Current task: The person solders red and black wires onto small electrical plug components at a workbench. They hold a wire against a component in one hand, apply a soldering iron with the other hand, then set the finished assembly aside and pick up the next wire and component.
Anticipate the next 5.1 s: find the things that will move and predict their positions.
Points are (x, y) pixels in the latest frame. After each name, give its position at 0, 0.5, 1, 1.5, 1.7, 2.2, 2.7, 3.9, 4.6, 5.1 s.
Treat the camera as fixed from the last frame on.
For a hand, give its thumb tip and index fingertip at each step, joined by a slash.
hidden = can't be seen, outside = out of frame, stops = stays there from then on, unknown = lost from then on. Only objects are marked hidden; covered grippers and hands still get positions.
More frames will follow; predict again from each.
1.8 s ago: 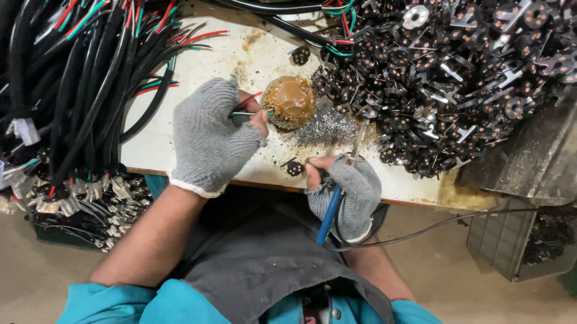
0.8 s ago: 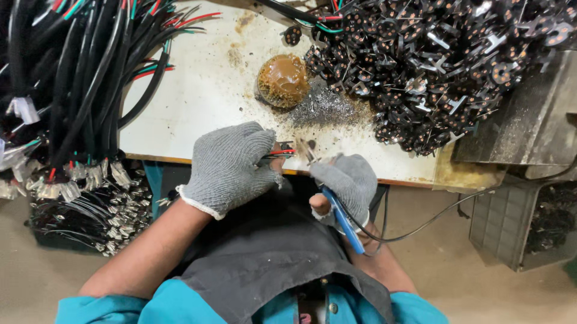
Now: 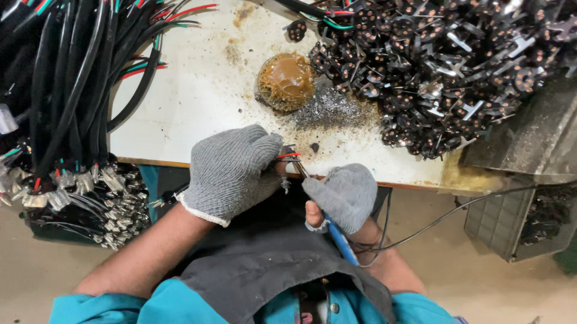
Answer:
blue-handled soldering iron: (325, 214) (322, 214) (330, 212) (324, 218) (325, 219) (332, 213) (348, 168) (347, 165) (353, 172) (358, 185)
black cable with red, green and black wires: (281, 157) (282, 158) (282, 157) (284, 158) (283, 157) (284, 157) (283, 156) (284, 155) (287, 166) (288, 175)
left hand: (281, 169)/(271, 157) (282, 167)/(272, 157) (282, 166)/(272, 156) (282, 169)/(273, 155) (284, 168)/(276, 155) (282, 166)/(274, 156) (283, 162)/(273, 155) (286, 161)/(277, 153) (285, 172)/(286, 166) (290, 184)/(286, 177)
right hand: (308, 201)/(306, 186) (305, 199)/(303, 194) (314, 198)/(311, 183) (304, 196)/(313, 204) (302, 193)/(313, 204) (306, 198)/(313, 188) (314, 161)/(333, 146) (294, 161)/(318, 150) (302, 168)/(329, 157) (304, 181)/(330, 171)

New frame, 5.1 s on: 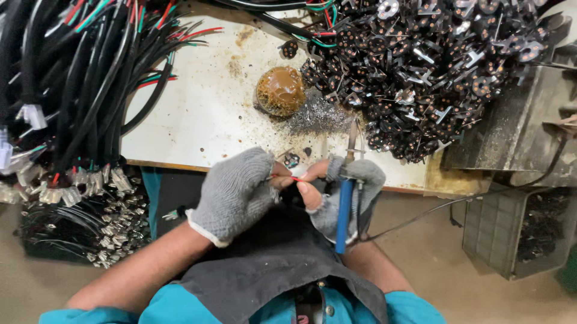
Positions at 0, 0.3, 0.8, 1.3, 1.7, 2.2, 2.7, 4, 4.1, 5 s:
blue-handled soldering iron: (347, 185) (370, 165) (359, 166) (355, 166) (351, 168) (343, 193) (319, 173) (320, 200) stops
black cable with red, green and black wires: (283, 177) (222, 108) (236, 101) (237, 97) (227, 108) (273, 179) (271, 151) (277, 151) stops
round black plug component with metal tab: (290, 160) (230, 87) (245, 83) (244, 78) (230, 89) (300, 173) (282, 151) stops
left hand: (285, 185)/(282, 178) (238, 111)/(227, 112) (248, 109)/(238, 101) (249, 101)/(239, 96) (239, 107)/(226, 105) (292, 188)/(287, 189) (274, 162)/(266, 154) (275, 157)/(272, 147) (275, 160)/(272, 148) (277, 164)/(273, 147)
right hand: (298, 183)/(321, 173) (323, 152)/(375, 148) (317, 152)/(339, 149) (314, 153)/(347, 148) (308, 153)/(347, 147) (291, 183)/(309, 166) (284, 166)/(291, 142) (298, 193)/(302, 176) (302, 191)/(304, 176) (303, 193)/(301, 179)

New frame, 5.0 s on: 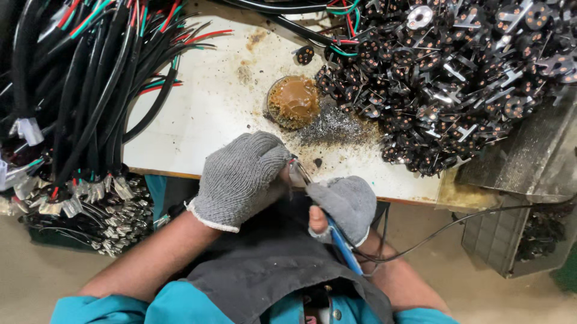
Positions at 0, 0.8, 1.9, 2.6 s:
blue-handled soldering iron: (327, 218) (318, 219) (345, 197) (339, 173)
round black plug component with metal tab: hidden hidden (330, 156) (319, 148)
left hand: (286, 176)/(282, 159) (283, 182)/(283, 160) (285, 162)/(281, 156) (285, 166)/(283, 158)
right hand: (311, 204)/(310, 191) (306, 211)/(302, 195) (326, 165)/(334, 170) (317, 157)/(328, 145)

